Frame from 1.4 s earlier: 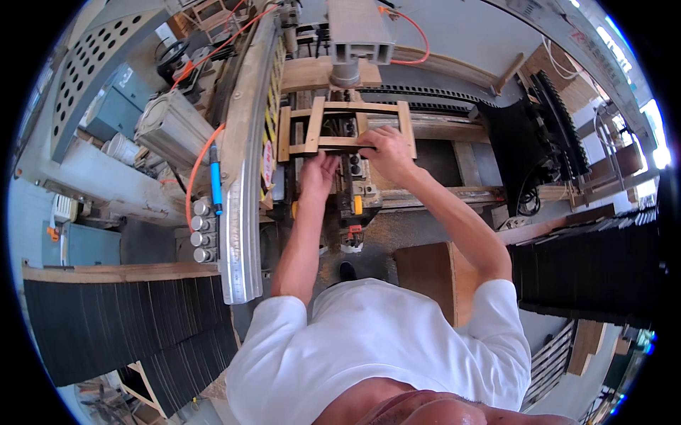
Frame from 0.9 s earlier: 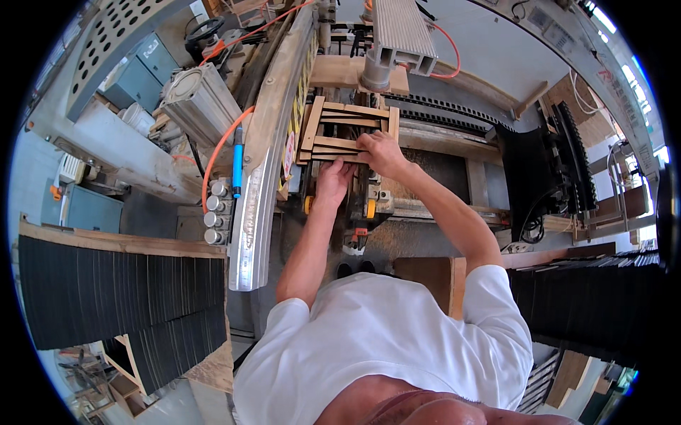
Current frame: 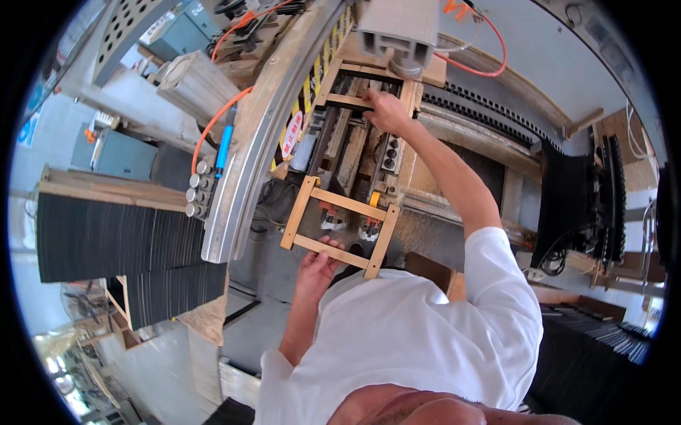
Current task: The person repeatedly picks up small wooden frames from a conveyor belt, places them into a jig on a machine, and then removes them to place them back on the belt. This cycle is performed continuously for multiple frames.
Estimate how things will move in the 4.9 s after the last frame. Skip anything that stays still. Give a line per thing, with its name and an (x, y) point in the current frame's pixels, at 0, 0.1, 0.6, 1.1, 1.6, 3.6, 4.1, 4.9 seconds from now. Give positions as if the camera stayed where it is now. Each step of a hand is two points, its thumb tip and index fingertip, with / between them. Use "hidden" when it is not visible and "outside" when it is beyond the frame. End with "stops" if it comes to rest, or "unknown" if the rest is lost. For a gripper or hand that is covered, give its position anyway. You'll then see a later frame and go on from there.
small wooden frame with black edges: (340, 226) (339, 229) (322, 252) (303, 257) (269, 276) hidden hidden hidden
small wooden frame with black edges: (367, 89) (364, 88) (365, 89) (362, 88) (365, 84) (368, 109) (368, 109) (371, 91)
left hand: (325, 254)/(327, 239) (324, 258)/(325, 243) (308, 278)/(310, 265) (294, 282)/(293, 270) (268, 300)/(266, 287) (346, 291)/(349, 284) (378, 248)/(379, 241) (360, 92)/(358, 103)

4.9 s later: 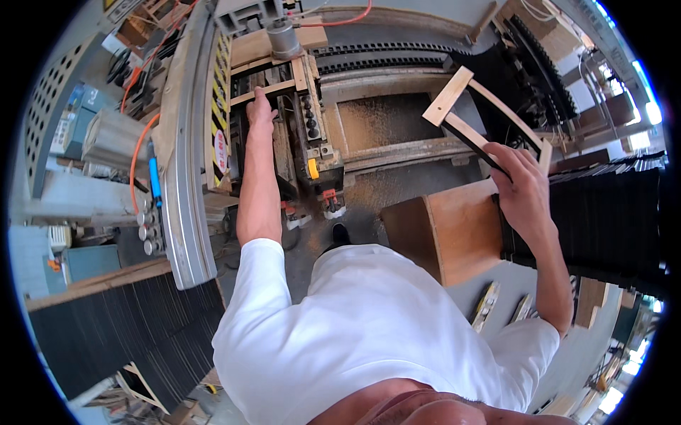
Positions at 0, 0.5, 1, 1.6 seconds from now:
small wooden frame with black edges: (264, 79) (267, 75) (269, 91) (262, 112)
small wooden frame with black edges: (490, 122) (430, 136) (380, 98) (278, 102)
left hand: (257, 87)/(262, 99) (252, 87)/(252, 97) (250, 118)/(255, 118) (270, 133)/(273, 125)
right hand: (499, 172)/(492, 150) (440, 165)/(436, 147) (393, 126)/(382, 111) (297, 127)/(283, 117)

